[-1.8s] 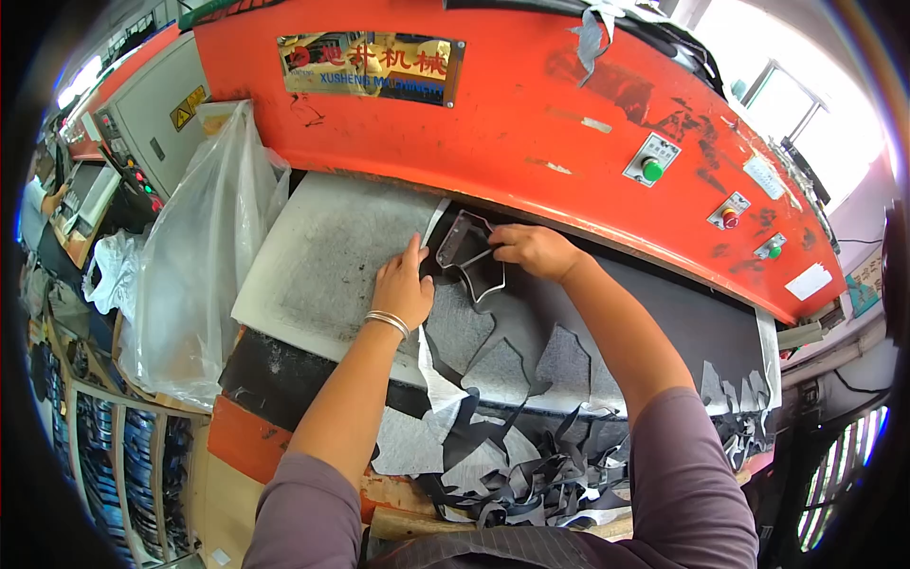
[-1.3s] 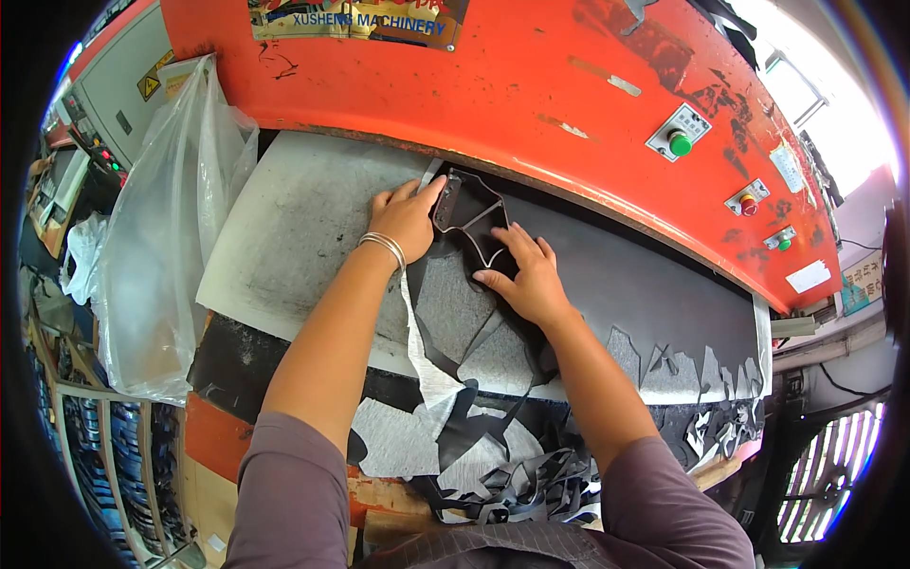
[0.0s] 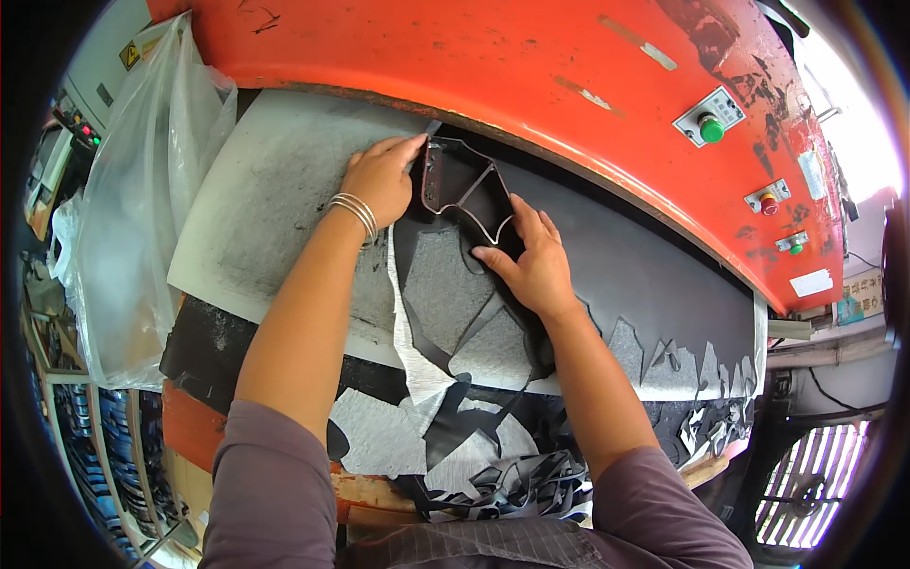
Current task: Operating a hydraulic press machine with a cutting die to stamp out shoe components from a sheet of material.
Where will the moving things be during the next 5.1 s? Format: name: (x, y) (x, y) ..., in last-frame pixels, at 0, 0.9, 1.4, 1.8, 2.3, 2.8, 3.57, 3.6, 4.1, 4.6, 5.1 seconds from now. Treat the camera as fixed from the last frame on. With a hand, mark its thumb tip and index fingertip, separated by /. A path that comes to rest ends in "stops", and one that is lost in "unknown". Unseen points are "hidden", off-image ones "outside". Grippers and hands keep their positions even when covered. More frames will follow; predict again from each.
metal cutting die: (466, 189) hidden hidden hidden (490, 218) (566, 515) (631, 441) (627, 438) (596, 353) (544, 331) (535, 326)
sliding press table with wooden handle bar: (469, 334) (469, 334) (469, 334) (506, 321) (502, 330) (498, 357) stops
cut leather shoe piece: hidden hidden hidden hidden hidden (515, 411) (373, 464) (372, 470) (416, 468) stops
left hand: (397, 170)/(418, 138) (730, 274)/(711, 266) (533, 426)/(500, 431) (489, 476)/(470, 481) (474, 481)/(464, 474) (451, 411)/(424, 341) (351, 417)/(336, 376) (353, 414)/(338, 372) (445, 314)/(450, 282) (467, 258)/(480, 205) (467, 256)/(487, 209)
right hand: (479, 253)/(517, 199) (825, 295)/(825, 298) (835, 344)/(839, 334) (783, 312)/(794, 271) (460, 248)/(461, 204) (508, 392)/(527, 386) (598, 361)/(603, 344) (596, 366)/(595, 346) (588, 308)/(592, 318) (542, 326)/(578, 268) (537, 351)/(565, 274)

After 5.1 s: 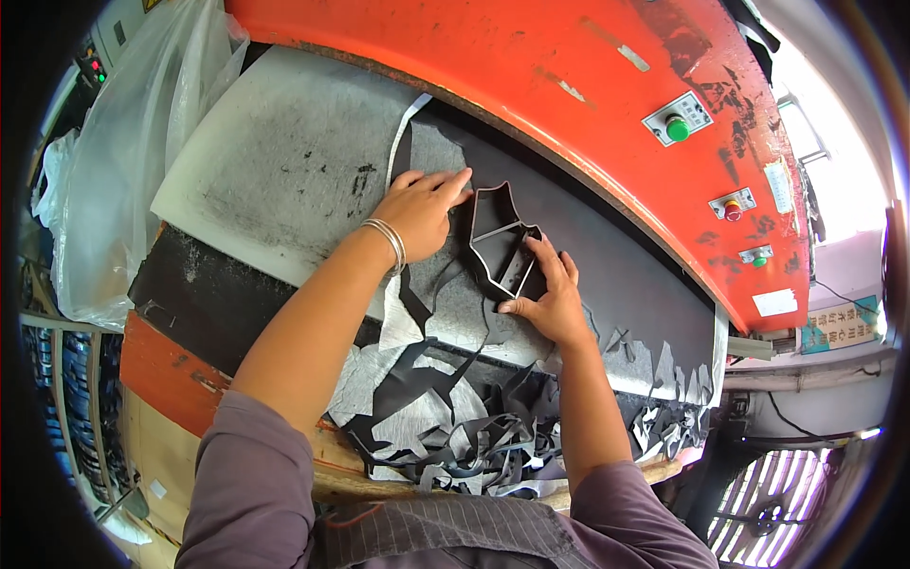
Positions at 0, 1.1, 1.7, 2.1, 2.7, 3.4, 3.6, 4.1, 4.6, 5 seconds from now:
metal cutting die: (503, 242) (598, 271) (598, 271) (598, 271) (598, 271) (577, 309) (578, 231) (522, 146) (522, 138) (524, 136)
sliding press table with wooden handle bar: (441, 320) (512, 359) (590, 402) (516, 369) (474, 319) (448, 299) stops
cut leather shoe piece: hidden hidden hidden hidden hidden (508, 308) (467, 369) stops
left hand: (438, 213)/(462, 171) (414, 232)/(429, 203) (663, 306)/(626, 308) (455, 443)/(434, 443) (488, 443)/(474, 433) (497, 316)/(505, 286) (444, 335)/(457, 333) (461, 193)/(467, 160) (466, 188)/(464, 143) (460, 184)/(463, 143)
right hand: (497, 315)/(531, 242) (538, 337)/(587, 269) (752, 324)/(759, 319) (507, 479)/(520, 450) (518, 273)/(534, 241) (568, 334)/(557, 313) (578, 277)/(576, 270) (553, 187)/(542, 175) (506, 195)/(540, 159) (502, 194)/(540, 158)

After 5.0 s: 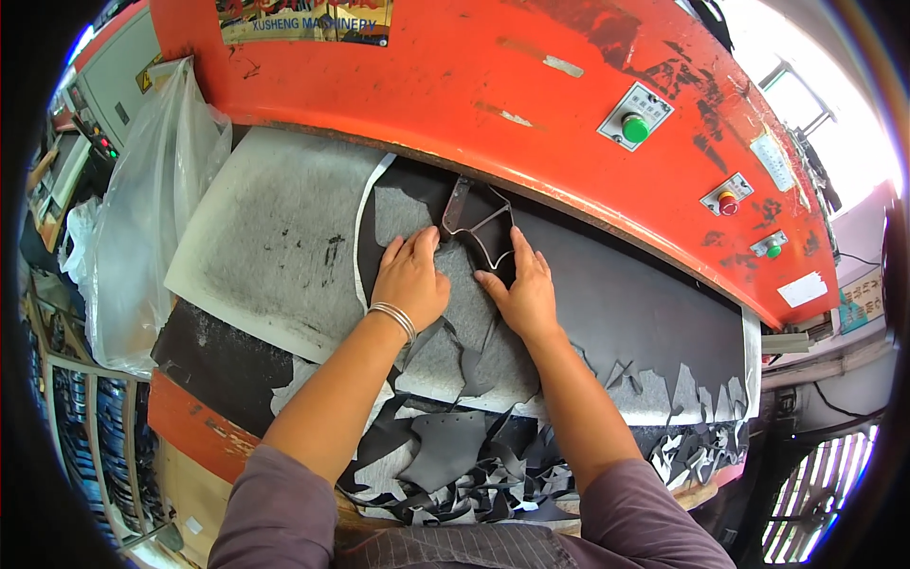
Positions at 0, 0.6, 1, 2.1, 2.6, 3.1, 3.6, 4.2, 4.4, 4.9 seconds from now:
metal cutting die: (478, 223) (493, 273) (493, 273) (493, 273) (505, 283) (549, 504) (550, 289) (546, 301) (545, 296) (548, 291)
cut leather shoe piece: hidden hidden hidden hidden hidden (476, 442) (334, 248) (311, 324) stops
left hand: (432, 273)/(430, 229) (436, 278)/(429, 252) (677, 307)/(637, 320) (463, 540)/(463, 519) (431, 445)/(434, 406) (505, 421)/(507, 385) (386, 292)/(374, 272) (469, 310)/(478, 271) (491, 282)/(505, 249) (490, 280)/(509, 245)
right hand: (479, 277)/(518, 230) (614, 340)/(647, 300) (789, 328)/(795, 328) (482, 368)/(503, 329) (495, 254)/(498, 263) (584, 480)/(535, 456) (565, 339)/(555, 323) (526, 350)/(582, 307) (529, 339)/(584, 300) (533, 334)/(585, 296)

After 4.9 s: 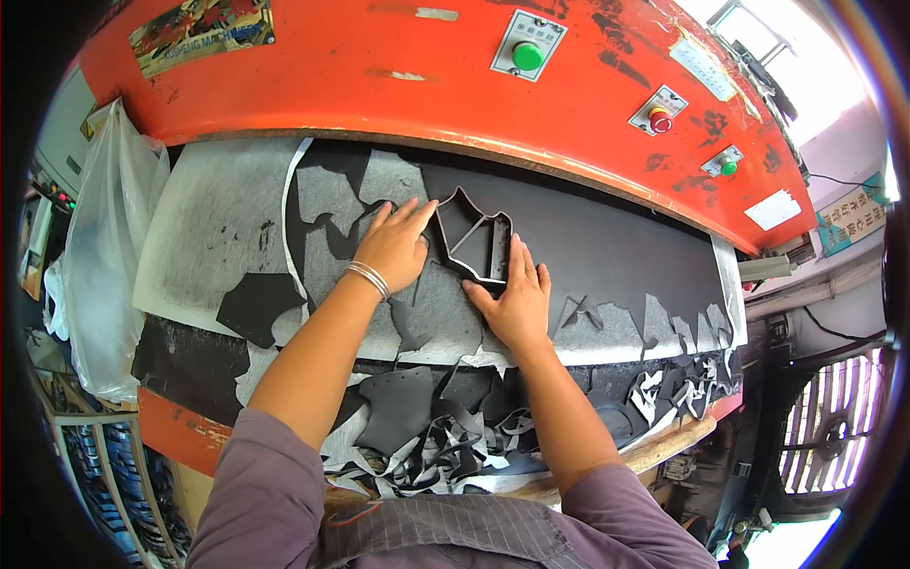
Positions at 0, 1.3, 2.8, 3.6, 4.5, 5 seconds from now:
metal cutting die: (473, 239) hidden (552, 334) (467, 189) (453, 196) (453, 196)
sliding press table with wooden handle bar: (441, 339) (490, 366) (449, 335) stops
cut leather shoe piece: hidden hidden (516, 348) (454, 419) stops
left hand: (418, 238)/(432, 200) (517, 508)/(502, 509) (529, 367)/(512, 330) (432, 235)/(417, 187) (422, 226)/(398, 180) (614, 195)/(583, 206)
right hand: (470, 285)/(521, 238) (549, 516)/(550, 486) (561, 370)/(562, 350) (514, 208)/(502, 203) (494, 234)/(522, 190) (782, 214)/(786, 218)

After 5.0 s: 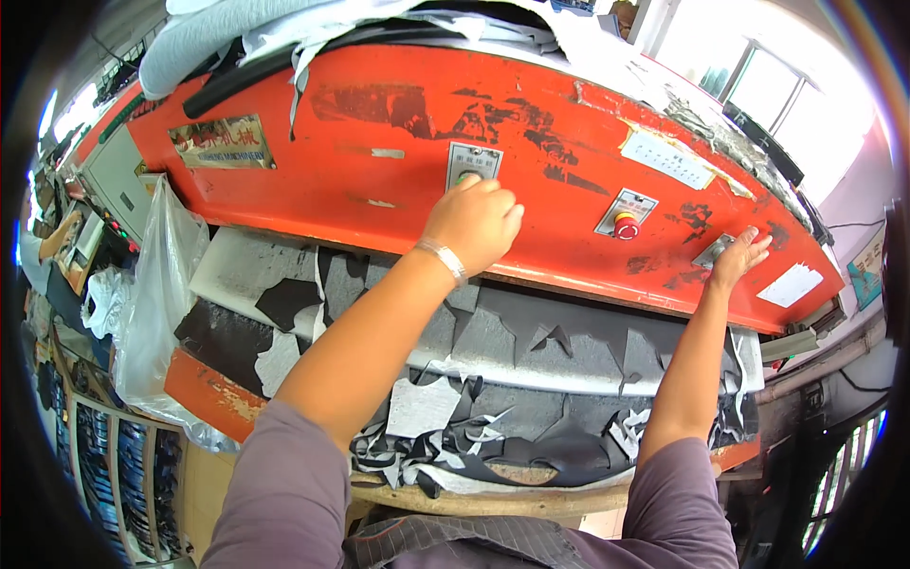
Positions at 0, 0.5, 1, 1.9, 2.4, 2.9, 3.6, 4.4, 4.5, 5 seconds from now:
metal cutting die: (464, 246) (464, 246) (464, 246) (456, 416) (513, 293) (510, 288) (516, 288) (564, 333) (559, 329) (540, 314)
sliding press table with wooden handle bar: (462, 384) (463, 372) (454, 361) (476, 368) (476, 368) (476, 368) (476, 368) (476, 368) (476, 368) (470, 376)
cut leather shoe piece: hidden hidden hidden (429, 411) (382, 371) (371, 366) stops
left hand: (513, 212)/(493, 222) (393, 490)/(385, 491) (381, 491)/(378, 482) (446, 439)/(425, 365) (367, 338)/(350, 306) (463, 303)/(468, 274) (469, 294)/(482, 263) (505, 255)/(491, 259) (512, 337)/(496, 342) (498, 499)/(492, 498)
right hand: (753, 232)/(766, 240) (498, 360)/(503, 338) (457, 326)/(465, 311) (443, 399)/(429, 399) (515, 264)/(520, 279) (513, 302)/(547, 272) (532, 333)/(546, 289) (750, 279)/(773, 271) (740, 298)/(761, 284) (533, 386)/(548, 356)

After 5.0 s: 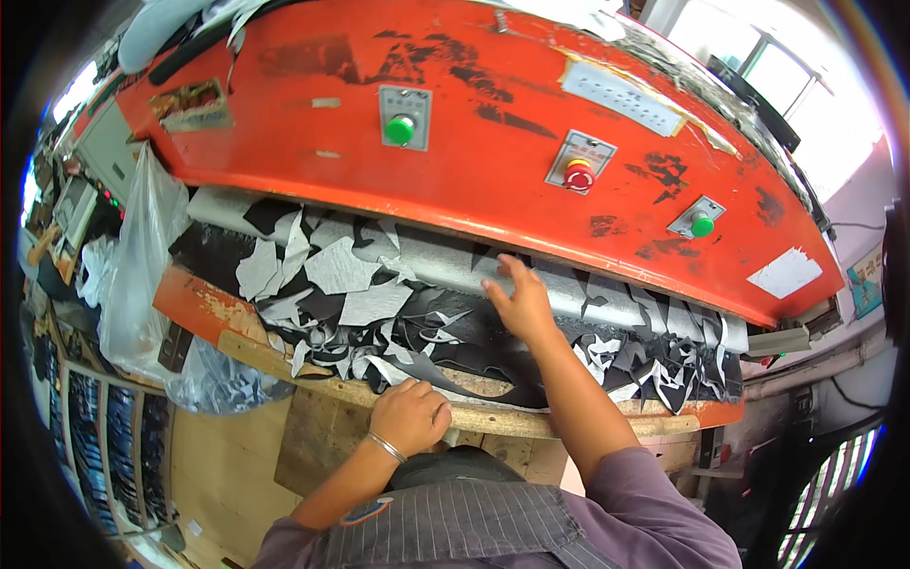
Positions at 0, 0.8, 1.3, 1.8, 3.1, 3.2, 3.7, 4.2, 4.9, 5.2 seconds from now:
metal cutting die: (487, 199) (475, 201) (478, 201) (471, 215) (471, 215) (476, 199) (474, 216) (525, 190) (482, 179) (482, 173)
sliding press table with wooden handle bar: (441, 313) (438, 306) (438, 306) (438, 306) (437, 301) (434, 284) stops
cut leather shoe piece: hidden hidden hidden hidden hidden hidden (455, 218) (447, 316) (439, 321) (439, 321)
left hand: (446, 407)/(440, 408) (438, 205)/(440, 173) (439, 203)/(444, 174) (431, 170)/(432, 166) (434, 399)/(432, 398) (446, 347)/(450, 349) (466, 233)/(452, 200) (439, 313)/(417, 316) (430, 188)/(433, 165) (444, 179)/(441, 150)
right hand: (487, 285)/(503, 258) (471, 239)/(494, 233) (471, 238)/(491, 232) (602, 249)/(626, 224) (448, 313)/(459, 296) (455, 219)/(477, 213) (474, 215)/(469, 211) (537, 215)/(535, 213) (504, 206)/(505, 175) (486, 196)/(512, 170)

